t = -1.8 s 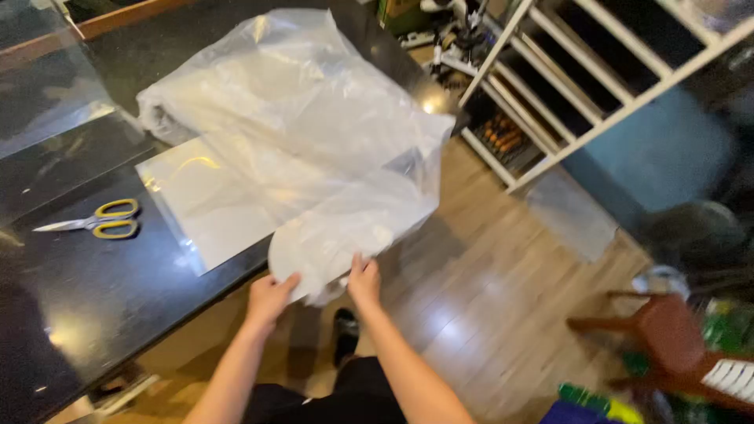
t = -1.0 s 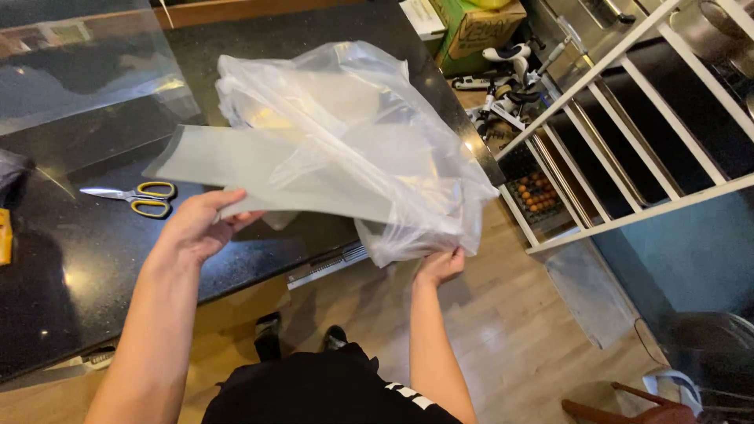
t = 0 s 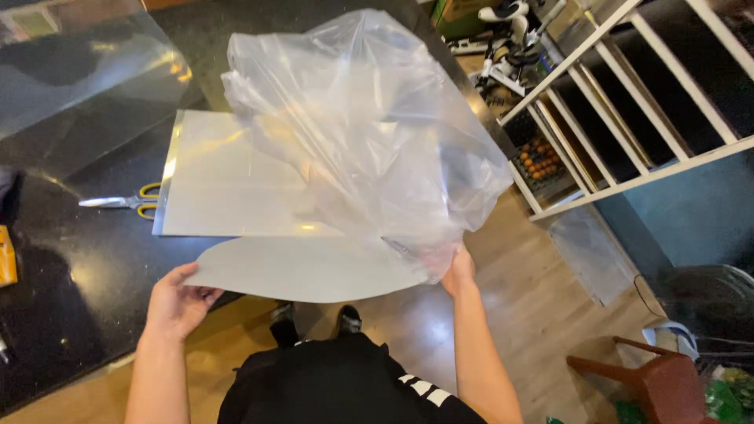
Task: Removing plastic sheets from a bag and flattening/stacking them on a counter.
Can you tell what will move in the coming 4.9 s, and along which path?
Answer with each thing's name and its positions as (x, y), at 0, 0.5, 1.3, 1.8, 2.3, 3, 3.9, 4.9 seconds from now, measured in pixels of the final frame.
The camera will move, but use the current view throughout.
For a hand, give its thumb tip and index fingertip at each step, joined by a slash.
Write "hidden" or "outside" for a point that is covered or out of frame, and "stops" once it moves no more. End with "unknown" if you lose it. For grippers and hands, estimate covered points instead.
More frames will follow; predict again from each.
large translucent plastic bag: (377, 130) (399, 96) (436, 100) (409, 89) (373, 73) (388, 29) (401, 48) outside
white plastic sheet with rounded flaps: (300, 212) (321, 150) (493, 26) (387, 43) (263, 107) (269, 56) outside (135, 127)
left hand: (197, 264)/(206, 268) (332, 243)/(343, 243) (383, 166)/(386, 167) (254, 127)/(254, 133) (117, 186)/(128, 186) (194, 168)/(141, 176) (362, 113)/(363, 85) (240, 239)/(243, 221)
right hand: (448, 239)/(443, 233) (432, 216)/(422, 227) (498, 198)/(489, 198) (493, 146)/(483, 150) (455, 88)/(446, 95) (421, 79)/(451, 89) (456, 104)/(457, 101) outside

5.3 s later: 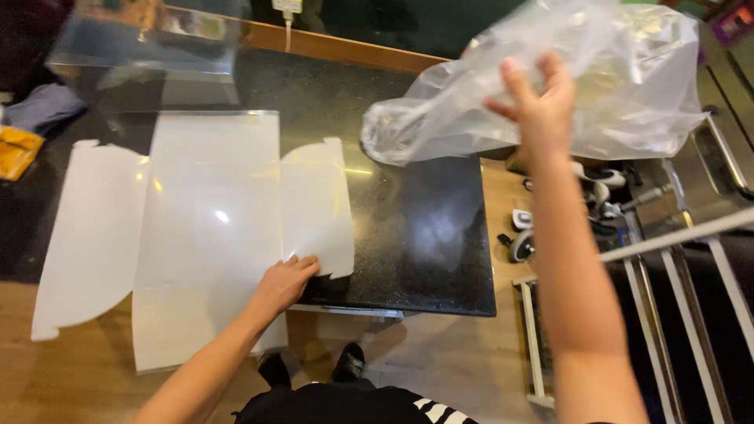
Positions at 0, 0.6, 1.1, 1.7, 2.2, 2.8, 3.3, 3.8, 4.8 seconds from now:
large translucent plastic bag: (554, 88) (401, 190) (377, 196) (368, 183) (374, 182) (360, 197) (396, 208) (259, 189) (376, 229)
white plastic sheet with rounded flaps: (210, 236) (240, 329) stops
left hand: (305, 276)/(315, 267) (364, 286)/(351, 251) (284, 240)/(294, 252) (173, 177)/(174, 201) (119, 189)/(101, 184) (253, 164)/(190, 119) (280, 106)/(270, 109) (21, 165)/outside (348, 136)/(330, 138)
right hand: (516, 64)/(547, 47) (357, 319)/(356, 307) (449, 302)/(495, 274) (554, 210)/(555, 193) (594, 188)/(593, 183) (595, 129)/(538, 136) (492, 192)/(492, 186) (436, 232)/(438, 238) (520, 129)/(514, 130)

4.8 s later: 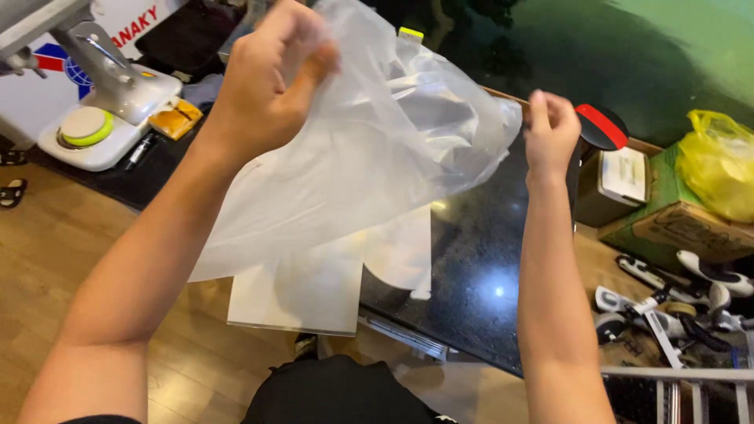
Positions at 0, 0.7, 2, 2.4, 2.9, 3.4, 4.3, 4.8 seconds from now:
large translucent plastic bag: (359, 147) (286, 196) (433, 145) (395, 189) (398, 157) (425, 149) (421, 169) (430, 185)
left hand: (334, 60)/(322, 63) (246, 102)/(236, 90) (91, 184)/(113, 189) (270, 241)/(268, 240) (325, 232)/(295, 205) (319, 234)/(313, 224) (317, 260)/(316, 240) (367, 245)/(362, 235)
right hand: (535, 96)/(532, 99) (415, 204)/(400, 215) unknown

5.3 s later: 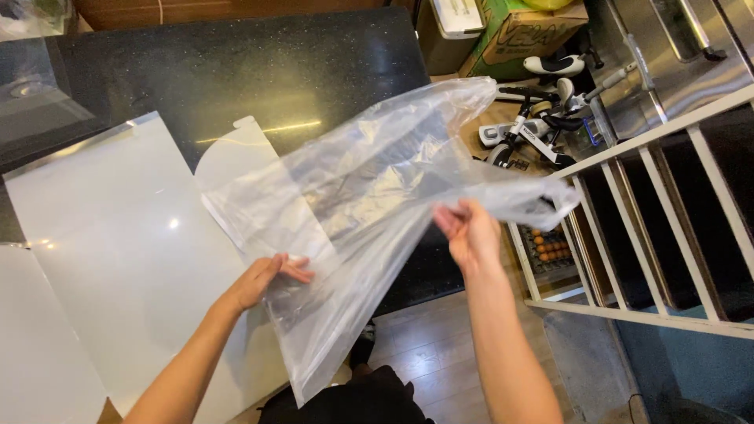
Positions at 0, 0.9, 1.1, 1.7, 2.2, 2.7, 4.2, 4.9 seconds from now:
large translucent plastic bag: (359, 218) (361, 201) (358, 196) (338, 201) (331, 226) (332, 237) (364, 254) (434, 228)
left hand: (280, 255)/(304, 281) (277, 285)/(273, 291) (261, 287)/(259, 282) (215, 273)/(225, 275) (272, 266)/(239, 231) (299, 299)/(252, 242) (272, 371)/(251, 316) (390, 266)/(377, 264)
right hand: (463, 201)/(457, 202) (348, 223)/(361, 184) (394, 179)/(433, 155) (443, 180)/(443, 179) (424, 192)/(455, 171) (324, 216)/(332, 178) (369, 310)/(364, 287) (464, 242)/(456, 245)

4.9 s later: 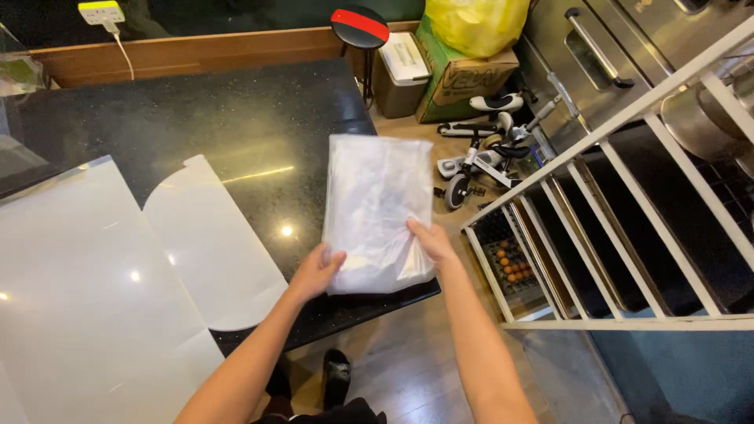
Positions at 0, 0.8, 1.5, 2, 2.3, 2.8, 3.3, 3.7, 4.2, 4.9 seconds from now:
large translucent plastic bag: (379, 214) (377, 224) (341, 237) (347, 227) (347, 217) (346, 227) (340, 248) (342, 238) (339, 239) (331, 285)
left hand: (343, 255)/(334, 258) (368, 220)/(338, 210) (302, 242)/(308, 233) (315, 278)/(323, 248) (314, 231)/(299, 224) (363, 278)/(363, 234) (340, 249)/(324, 260) (341, 248)/(328, 245) (345, 259)/(334, 234) (322, 272)/(308, 249)
right hand: (410, 221)/(406, 226) (399, 229)/(417, 222) (384, 232)/(378, 230) (380, 265)/(368, 247) (377, 238)/(374, 235) (377, 236)/(376, 227) (370, 230)/(385, 239) (369, 282)/(338, 237) (357, 246)/(346, 235) (340, 286)/(351, 252)

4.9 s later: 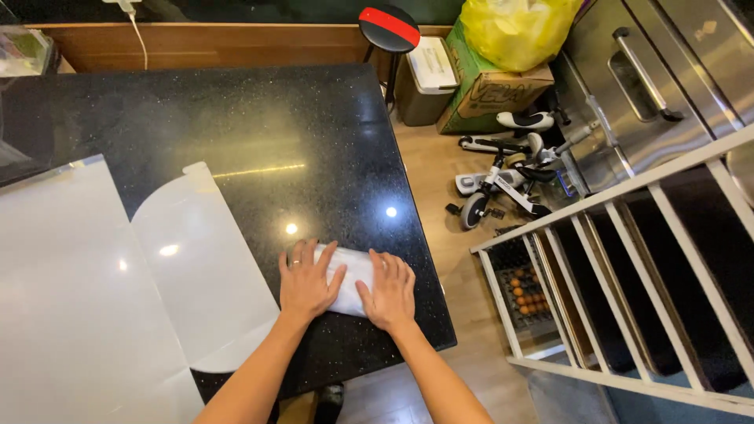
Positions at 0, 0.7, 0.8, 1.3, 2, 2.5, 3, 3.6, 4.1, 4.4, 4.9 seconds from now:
large translucent plastic bag: (348, 280) (349, 318) (347, 328) (120, 420) outside outside outside outside outside outside outside
left hand: (342, 266)/(332, 240) (310, 280)/(284, 272) (288, 286)/(287, 287) (52, 421)/(122, 370) outside outside outside outside outside outside outside
right hand: (356, 282)/(373, 250) (354, 326)/(351, 303) (351, 337)/(344, 318) outside/(72, 393) outside outside outside outside outside outside outside

